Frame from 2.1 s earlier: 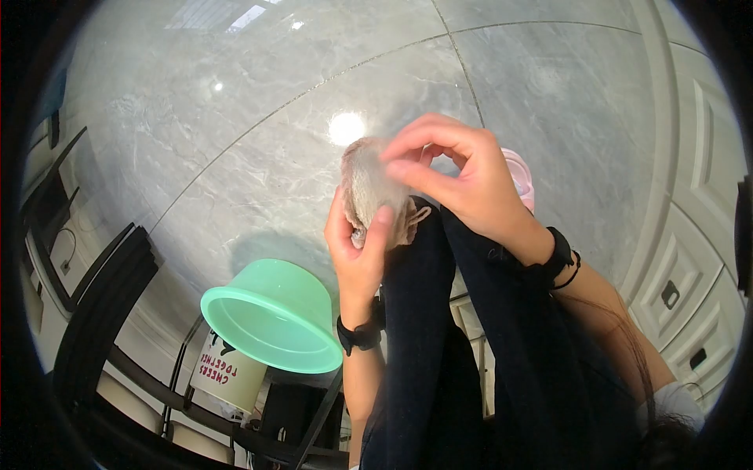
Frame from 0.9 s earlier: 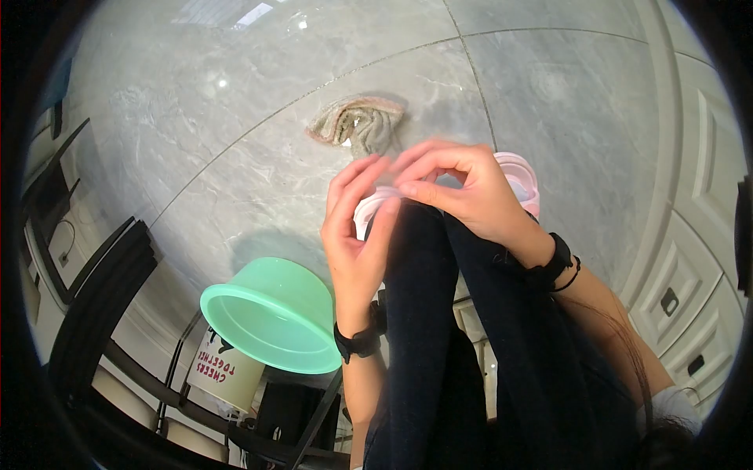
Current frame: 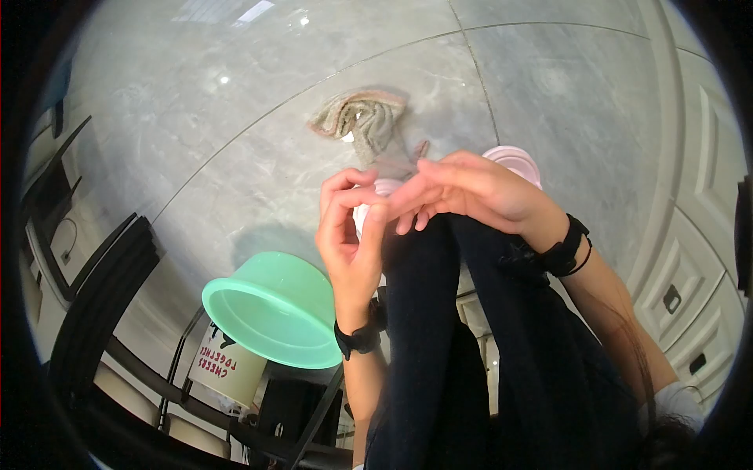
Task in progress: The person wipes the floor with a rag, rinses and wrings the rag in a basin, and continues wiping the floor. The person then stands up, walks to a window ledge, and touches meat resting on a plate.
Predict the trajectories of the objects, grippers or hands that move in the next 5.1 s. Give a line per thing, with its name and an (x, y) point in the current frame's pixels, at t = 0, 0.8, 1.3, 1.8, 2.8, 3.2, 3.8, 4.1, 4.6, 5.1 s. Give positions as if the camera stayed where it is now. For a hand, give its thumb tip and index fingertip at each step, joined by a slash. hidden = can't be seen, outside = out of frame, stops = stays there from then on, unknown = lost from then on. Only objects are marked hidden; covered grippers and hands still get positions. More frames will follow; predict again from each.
left hand: (379, 202)/(377, 200) (360, 243)/(355, 231) (347, 241)/(342, 240) (242, 314)/(245, 310) (276, 296)/(269, 299) (250, 311)/(256, 304) (340, 270)/(326, 256) (331, 271)/(322, 265) (254, 316)/(259, 313) (299, 293)/(290, 291)
right hand: (424, 161)/(391, 207) (385, 191)/(369, 246) (378, 193)/(362, 250) (370, 188)/(354, 235) (361, 192)/(357, 235) (361, 188)/(347, 220) (366, 197)/(318, 234) (360, 202)/(311, 242) (373, 181)/(317, 217) (384, 161)/(323, 198)

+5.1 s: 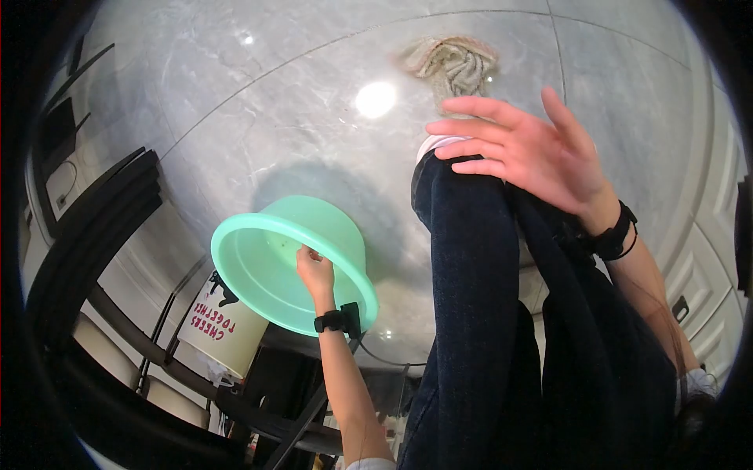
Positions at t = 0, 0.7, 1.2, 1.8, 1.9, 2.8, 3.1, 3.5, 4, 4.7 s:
grey rag with pink trim: (456, 68) (456, 68) (480, 66) (525, 87) (527, 84) (491, 71) (498, 30) (482, 74) (483, 68) (454, 55)
left hand: (326, 249)/(315, 246) (289, 255)/(277, 248) (488, 128)/(486, 82) (456, 88)/(448, 62) (439, 97)/(438, 69) (516, 131)/(523, 86) (518, 72)/(497, 24) (498, 126)/(487, 84) (497, 119)/(490, 76) (460, 95)/(441, 54)
right hand: (550, 77)/(451, 104) (512, 115)/(516, 103) (544, 113)/(535, 100) (621, 75)/(614, 62) (622, 69)/(616, 60) (549, 120)/(534, 75) (525, 67)/(520, 25) (520, 120)/(503, 73) (520, 126)/(503, 75) (477, 97)/(456, 52)

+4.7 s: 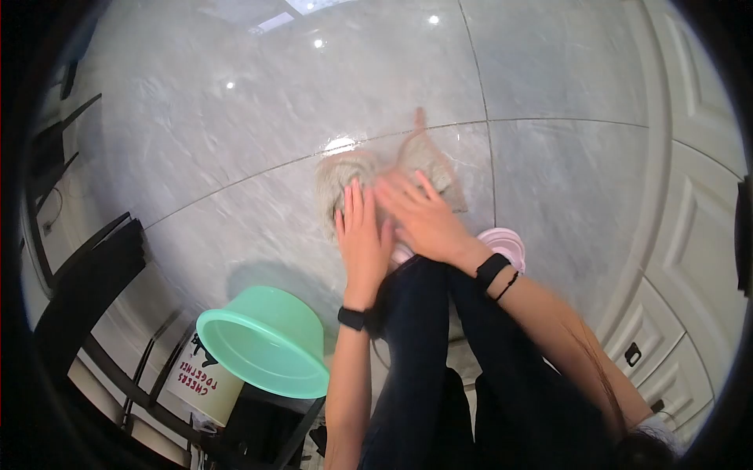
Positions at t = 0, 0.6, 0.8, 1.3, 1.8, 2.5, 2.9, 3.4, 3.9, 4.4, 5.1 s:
grey rag with pink trim: (386, 179) (446, 148) (440, 186) (457, 178) (469, 164) (430, 218) (587, 198) (459, 188) (554, 233) (516, 187) (506, 201)
left hand: (387, 221)/(371, 186) (453, 206)/(462, 171) (447, 239)/(456, 219) (448, 216)/(458, 191) (441, 194)/(437, 174) (401, 191)/(394, 174) (394, 202)/(393, 190) (399, 214)/(398, 203) (391, 223)/(392, 211) (415, 225)/(413, 213) (432, 237)/(425, 216)
right hand: (400, 225)/(382, 187) (471, 187)/(467, 150) (481, 232)/(462, 205) (486, 219)/(484, 187) (507, 162)/(509, 146) (432, 231)/(424, 210) (578, 210)/(591, 196) (476, 206)/(466, 191) (551, 250)/(553, 228) (529, 206)/(509, 186) (519, 227)/(501, 215)

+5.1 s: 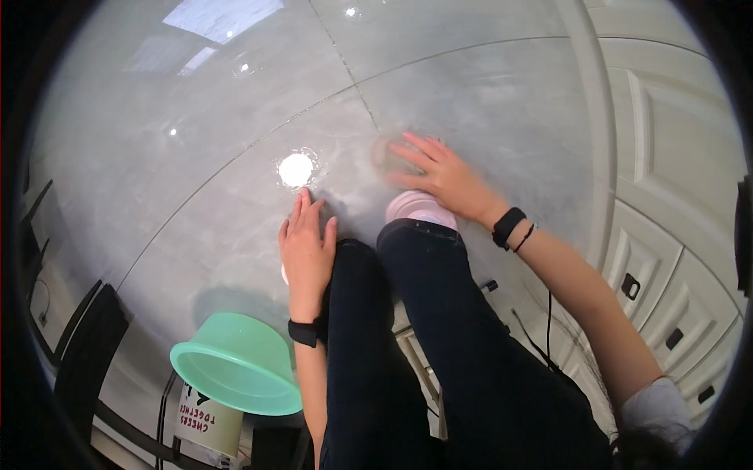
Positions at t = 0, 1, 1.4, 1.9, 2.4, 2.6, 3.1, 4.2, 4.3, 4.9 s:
grey rag with pink trim: (402, 159) (513, 186) (548, 196) (553, 183) (559, 181) (542, 199) (546, 187) (584, 178) (585, 156) (582, 185)
left hand: (330, 220)/(318, 201) (330, 217)/(320, 202) (332, 217)/(321, 203) (331, 216)/(319, 200) (332, 219)/(321, 204) (332, 218)/(320, 203) (334, 217)/(321, 199) (357, 204)/(336, 202) stops
right hand: (426, 181)/(399, 175) (522, 214)/(512, 189) (545, 213)/(542, 187) (549, 207)/(548, 177) (556, 203)/(553, 178) (547, 216)/(540, 194) (548, 205)/(545, 180) (580, 176)/(591, 175) (579, 155)/(590, 150) (576, 184)/(587, 168)

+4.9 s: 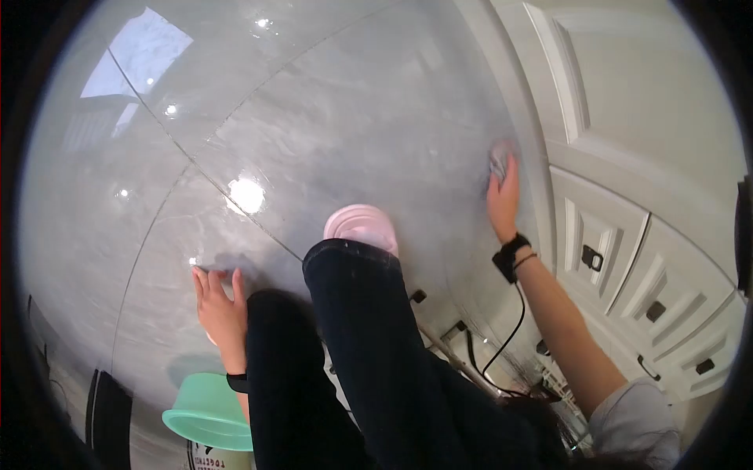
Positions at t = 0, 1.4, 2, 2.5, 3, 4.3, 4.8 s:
grey rag with pink trim: (499, 163) (366, 147) (439, 104) (431, 132) (450, 64) (370, 160) (253, 241)
left hand: (234, 271)/(221, 276) (234, 272)/(220, 275) (234, 271)/(220, 275) (232, 273)/(218, 276) (232, 273)/(217, 276) (227, 279)/(216, 279) (213, 284)/(209, 277)
right hand: (492, 164)/(502, 141) (381, 167)/(362, 141) (437, 128)/(432, 98) (439, 155)/(424, 125) (440, 80)/(449, 50) (364, 181)/(366, 153) (271, 254)/(256, 240)

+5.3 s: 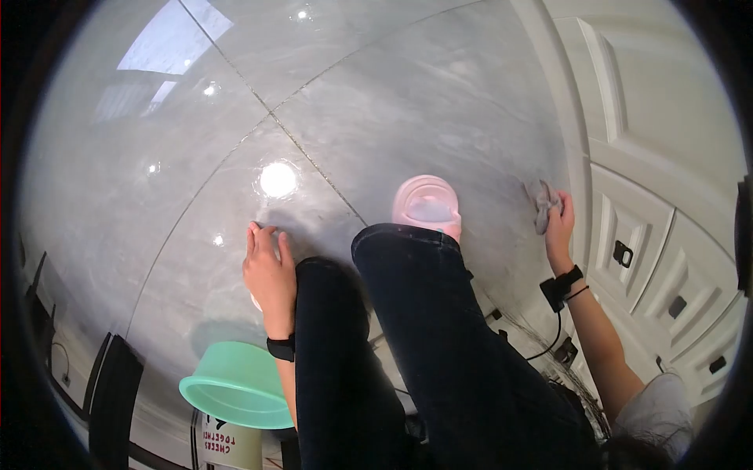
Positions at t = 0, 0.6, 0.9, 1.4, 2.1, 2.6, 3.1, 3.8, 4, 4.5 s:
grey rag with pink trim: (544, 206) (486, 170) (503, 173) (553, 214) (476, 148) (561, 165) (366, 128) (456, 151) (368, 152) (390, 120)
left hand: (279, 236)/(272, 231) (285, 232)/(275, 229) (285, 231)/(275, 228) (289, 229)/(277, 229) (295, 228)/(279, 229) (297, 229)/(279, 231) (298, 231)/(279, 228) (287, 238)/(269, 233) (283, 240)/(267, 236) (275, 240)/(260, 232)
right hand: (551, 208)/(551, 194) (476, 180)/(486, 163) (510, 184)/(510, 165) (547, 209)/(556, 206) (479, 165)/(482, 147) (552, 162)/(564, 155) (376, 146)/(366, 128) (451, 157)/(456, 137) (373, 172)/(359, 151) (383, 127)/(386, 103)

